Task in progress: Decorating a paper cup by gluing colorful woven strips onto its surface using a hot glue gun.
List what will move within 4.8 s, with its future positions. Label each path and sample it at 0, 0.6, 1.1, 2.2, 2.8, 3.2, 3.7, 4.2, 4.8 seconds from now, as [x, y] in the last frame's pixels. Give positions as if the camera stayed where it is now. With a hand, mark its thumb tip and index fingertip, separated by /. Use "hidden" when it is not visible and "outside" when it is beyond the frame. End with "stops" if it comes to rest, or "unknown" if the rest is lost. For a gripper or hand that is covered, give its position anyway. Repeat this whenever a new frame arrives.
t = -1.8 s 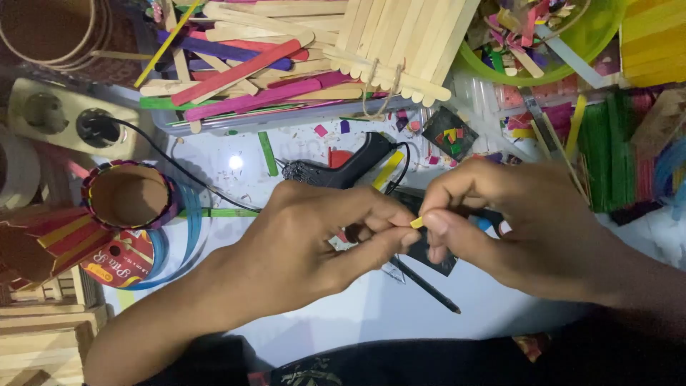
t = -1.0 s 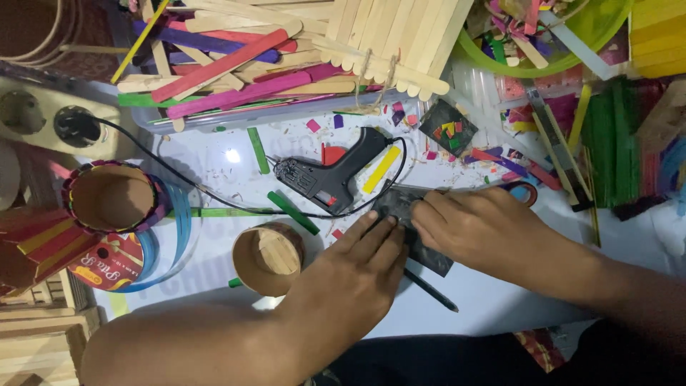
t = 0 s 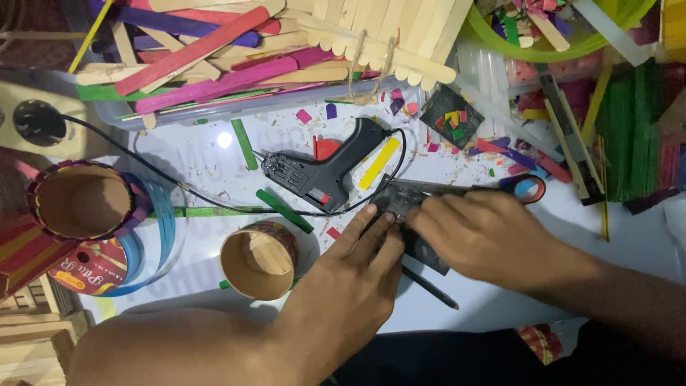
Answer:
small yellow craft stick piece: hidden hidden [483, 141] hidden hidden hidden hidden hidden [457, 116]
right hand: [423, 215]/[423, 222] [431, 216]/[426, 211] [491, 132]/[489, 154] [423, 219]/[418, 220] [417, 214]/[404, 206] [418, 212]/[419, 220] [409, 216]/[414, 216] [412, 211]/[417, 214] [475, 126]/[478, 116]

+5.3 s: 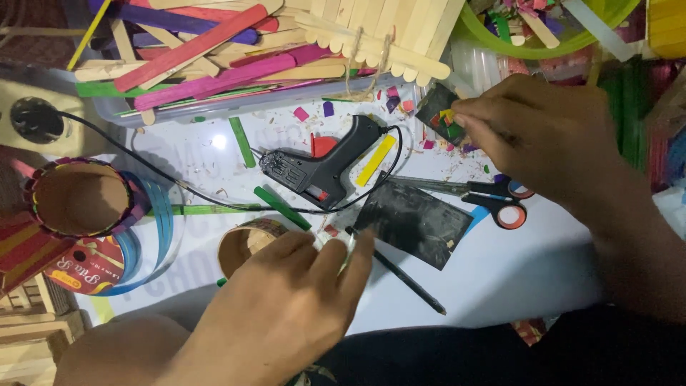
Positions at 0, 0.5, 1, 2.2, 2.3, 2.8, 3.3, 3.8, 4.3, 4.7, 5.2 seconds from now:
red printed paper cup with colorful tiles: [253, 247] [259, 249] [254, 246] [301, 181] [300, 191] [323, 224] [313, 189] [314, 169] [302, 151] [298, 138] [321, 174]
black hot glue gun: [319, 167] [319, 167] [319, 167] [434, 184] [455, 199] [465, 177] [518, 159] [666, 139] [649, 171] [457, 201] [509, 186]
left hand: [326, 261]/[367, 235] [251, 276]/[268, 279] [263, 264]/[265, 278] [277, 217]/[263, 207] [285, 226]/[264, 216] [305, 277]/[310, 263] [318, 249]/[310, 221] [325, 227]/[309, 201] [304, 204]/[297, 183] [309, 208]/[288, 187] [322, 229]/[274, 211]
right hand: [464, 117]/[462, 106] [436, 159]/[429, 164] [352, 208]/[307, 167] [431, 241]/[414, 241] [423, 269]/[374, 222] [379, 242]/[333, 199] [516, 221]/[414, 156] [661, 180]/[578, 94] outside/[573, 217] [516, 235]/[422, 259] [511, 257]/[430, 235]

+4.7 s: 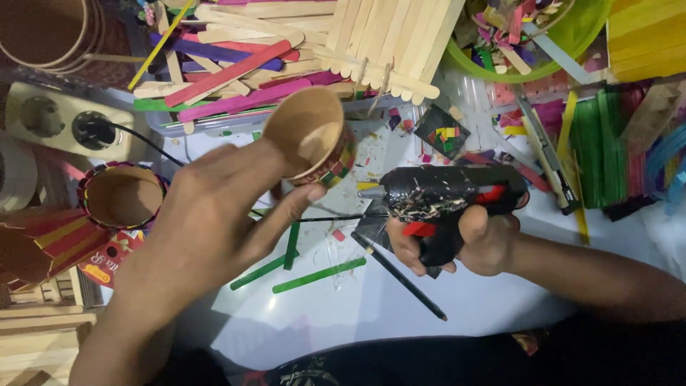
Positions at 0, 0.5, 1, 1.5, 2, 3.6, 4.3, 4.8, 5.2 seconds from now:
red printed paper cup with colorful tiles: [311, 139] [330, 166] [314, 137] [311, 142] [300, 151] [350, 155] stops
black hot glue gun: [445, 202] [483, 185] [448, 229] [439, 210] [458, 200] [509, 195] [523, 194] [520, 198] [495, 192]
left hand: [317, 200]/[301, 182] [328, 215]/[288, 201] [299, 176]/[296, 179] [301, 179]/[293, 175] [323, 186]/[260, 207] [325, 187]/[309, 191] [323, 187]/[307, 190] [322, 188]/[308, 189] [317, 186]/[306, 190]
right hand: [483, 214]/[414, 251] [477, 229]/[419, 224] [454, 266]/[402, 273] [449, 237]/[432, 185] [469, 219]/[415, 234] [486, 195]/[473, 238] [511, 153]/[459, 200] [553, 151]/[479, 192] [488, 213]/[461, 192]

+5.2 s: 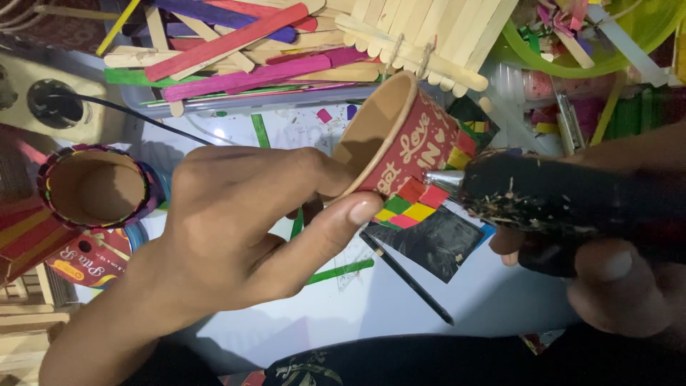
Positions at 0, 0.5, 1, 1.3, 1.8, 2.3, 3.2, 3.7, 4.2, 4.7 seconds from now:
red printed paper cup with colorful tiles: [403, 152] [404, 149] [397, 144] [395, 144] [393, 141] [392, 140] [387, 130] [388, 131] [387, 132] [382, 130]
black hot glue gun: [561, 206] [555, 213] [552, 217] [546, 217] [549, 217] [546, 219] [542, 214] [540, 217] [539, 215] [556, 200]
left hand: [361, 197]/[342, 199] [357, 191]/[343, 190] [364, 204]/[333, 190] [368, 204]/[336, 185] [366, 203]/[330, 186] [371, 204]/[333, 182] [379, 197]/[334, 174] [379, 199]/[332, 172] [377, 198]/[337, 171] [375, 198]/[331, 171]
right hand: [554, 233]/[506, 199] [549, 252]/[524, 182] [534, 254]/[515, 174] [562, 203]/[503, 201] [533, 251]/[522, 188] [570, 224]/[507, 192] [547, 184]/[499, 223] [550, 169]/[514, 232] [558, 212]/[499, 188] [544, 261]/[505, 200]

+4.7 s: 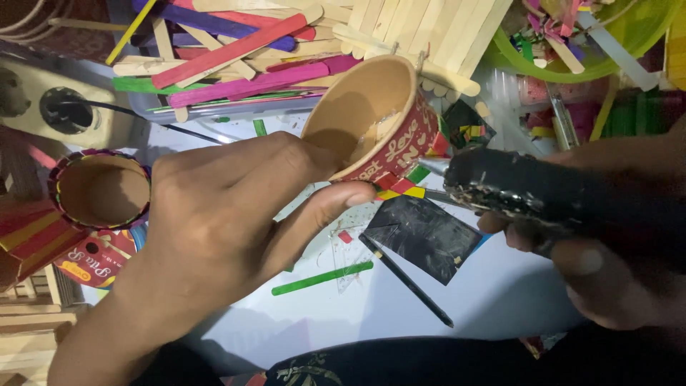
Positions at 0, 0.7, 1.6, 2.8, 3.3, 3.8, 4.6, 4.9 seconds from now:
red printed paper cup with colorful tiles: [374, 128] [370, 126] [370, 131] [370, 138] [366, 135] [137, 28] [340, 116] [337, 115]
black hot glue gun: [547, 195] [540, 192] [541, 209] [557, 200] [574, 202] [500, 283] [398, 182] [426, 243]
left hand: [368, 193]/[326, 168] [364, 189]/[323, 164] [367, 193]/[316, 176] [360, 202]/[312, 177] [353, 199]/[308, 175] [247, 126]/[201, 127] [311, 174]/[262, 154] [292, 162]/[270, 164]
right hand: [536, 256]/[498, 196] [543, 242]/[525, 157] [521, 261]/[495, 216] [522, 229]/[529, 162] [561, 242]/[548, 143] [499, 251]/[514, 295] [388, 202]/[398, 138] [395, 217]/[402, 158]

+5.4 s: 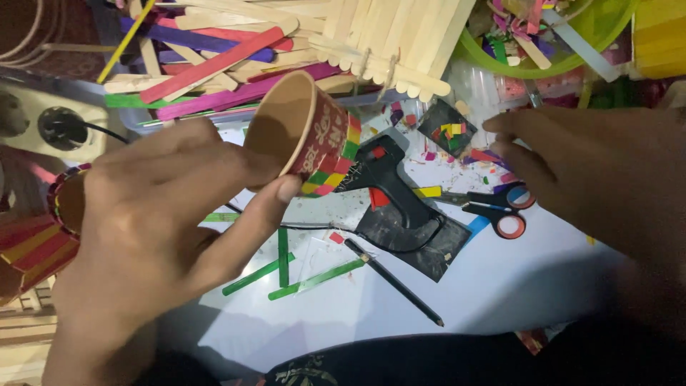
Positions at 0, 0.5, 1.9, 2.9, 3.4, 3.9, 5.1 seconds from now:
small yellow craft stick piece: [456, 129] [452, 130] [427, 209] [404, 207] hidden hidden [391, 210]
red printed paper cup with colorful tiles: [303, 135] [328, 152] [386, 174] [383, 167] [377, 167] stops
left hand: [288, 175]/[268, 187] [314, 191]/[292, 189] [361, 212]/[376, 197] [380, 212]/[386, 200] [390, 205]/[372, 205] [391, 208]/[368, 207] [376, 203]/[365, 217]
right hand: [501, 151]/[493, 124] [465, 140]/[469, 119] [469, 247]/[434, 224] [457, 238]/[410, 199] [440, 227]/[404, 206] [437, 234]/[401, 211] [449, 256]/[406, 216]

